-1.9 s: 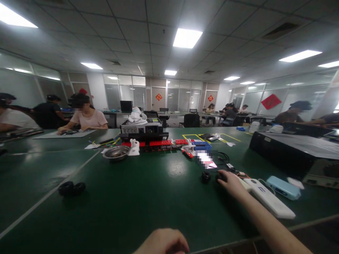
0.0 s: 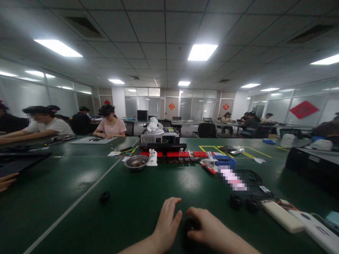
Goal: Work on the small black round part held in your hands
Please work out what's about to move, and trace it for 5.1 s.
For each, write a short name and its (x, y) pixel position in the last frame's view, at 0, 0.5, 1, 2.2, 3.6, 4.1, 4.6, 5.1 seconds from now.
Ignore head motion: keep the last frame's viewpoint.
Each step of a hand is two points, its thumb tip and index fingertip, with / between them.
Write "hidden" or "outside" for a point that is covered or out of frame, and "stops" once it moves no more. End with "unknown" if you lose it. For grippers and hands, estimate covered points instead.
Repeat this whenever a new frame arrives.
small black round part: (191, 224) (181, 196) (180, 194) (183, 197) (183, 195) stops
left hand: (180, 211)/(181, 201) (184, 190)/(182, 194) (176, 187)/(182, 193) (183, 195)/(182, 185) (181, 189)/(182, 193) (183, 193)/(182, 193) (183, 199)/(180, 186) (182, 192)/(181, 193)
right hand: (190, 233)/(185, 217) (183, 186)/(176, 199) (182, 190)/(182, 197) (185, 188)/(183, 199) (185, 202)/(181, 186) (183, 199)/(184, 190) (189, 186)/(184, 194) (185, 201)/(184, 190)

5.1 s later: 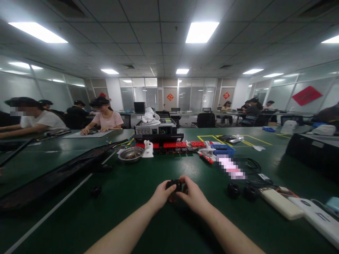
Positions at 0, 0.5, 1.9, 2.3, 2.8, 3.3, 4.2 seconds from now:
left hand: (176, 184)/(176, 185) (178, 192)/(176, 179) (175, 182)/(177, 184) (180, 198)/(180, 183) (175, 183)/(175, 187) (181, 194)/(178, 182) (175, 182)/(176, 186)
right hand: (180, 193)/(179, 182) (184, 177)/(181, 182) (178, 190)/(177, 177) (183, 179)/(182, 188) (178, 192)/(178, 176) (180, 181)/(180, 186) (177, 194)/(178, 182)

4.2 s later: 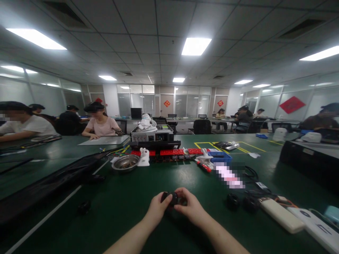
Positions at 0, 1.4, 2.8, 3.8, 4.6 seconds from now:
left hand: (172, 194)/(173, 198) (180, 215)/(178, 193) (176, 211)/(177, 195) (178, 213)/(177, 193) (177, 211)/(177, 193)
right hand: (175, 208)/(175, 195) (179, 190)/(176, 198) (181, 188)/(177, 203) (179, 190)/(179, 202) (179, 190)/(180, 202)

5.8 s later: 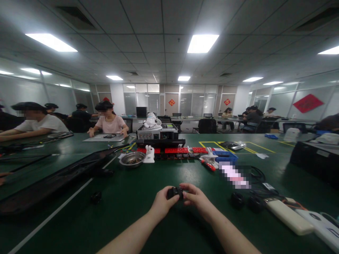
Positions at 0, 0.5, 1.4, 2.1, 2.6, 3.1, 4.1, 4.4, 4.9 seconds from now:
left hand: (178, 195)/(177, 190) (181, 200)/(178, 187) (180, 197)/(178, 187) (183, 202)/(181, 190) (179, 197)/(178, 189) (175, 189)/(177, 190) (175, 187)/(177, 190) (182, 206)/(182, 191) (176, 189)/(177, 191)
right hand: (183, 193)/(182, 186) (183, 188)/(183, 192) (182, 191)/(182, 189) (182, 188)/(182, 191) (183, 188)/(182, 188) (180, 200)/(180, 187) (179, 197)/(179, 186) (185, 185)/(183, 197) (181, 199)/(180, 188)

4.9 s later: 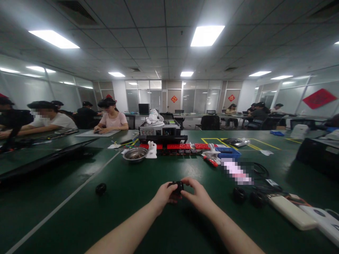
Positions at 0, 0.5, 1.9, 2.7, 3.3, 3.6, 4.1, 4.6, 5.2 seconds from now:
left hand: (178, 183)/(179, 185) (185, 196)/(182, 180) (180, 190)/(178, 182) (181, 188)/(179, 186) (180, 187)/(180, 188) (181, 192)/(179, 184) (181, 187)/(180, 187) (182, 200)/(183, 184) (182, 191)/(179, 186)
right hand: (182, 193)/(182, 182) (185, 181)/(185, 188) (184, 182)/(184, 182) (184, 184)/(182, 184) (183, 192)/(183, 183) (184, 183)/(184, 181) (184, 189)/(183, 184) (185, 183)/(185, 192) (196, 173)/(196, 163)

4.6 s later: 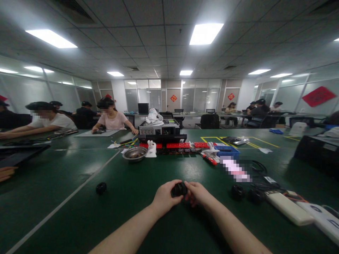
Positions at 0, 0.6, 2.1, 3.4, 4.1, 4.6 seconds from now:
left hand: (182, 197)/(182, 182) (181, 189)/(179, 184) (182, 190)/(181, 182) (182, 190)/(181, 183) (180, 188)/(178, 177) (181, 187)/(180, 184)
right hand: (184, 181)/(184, 190) (195, 171)/(195, 161) (238, 163)/(231, 163) (238, 160)/(233, 154) (181, 177)/(179, 191) (182, 201)/(179, 187)

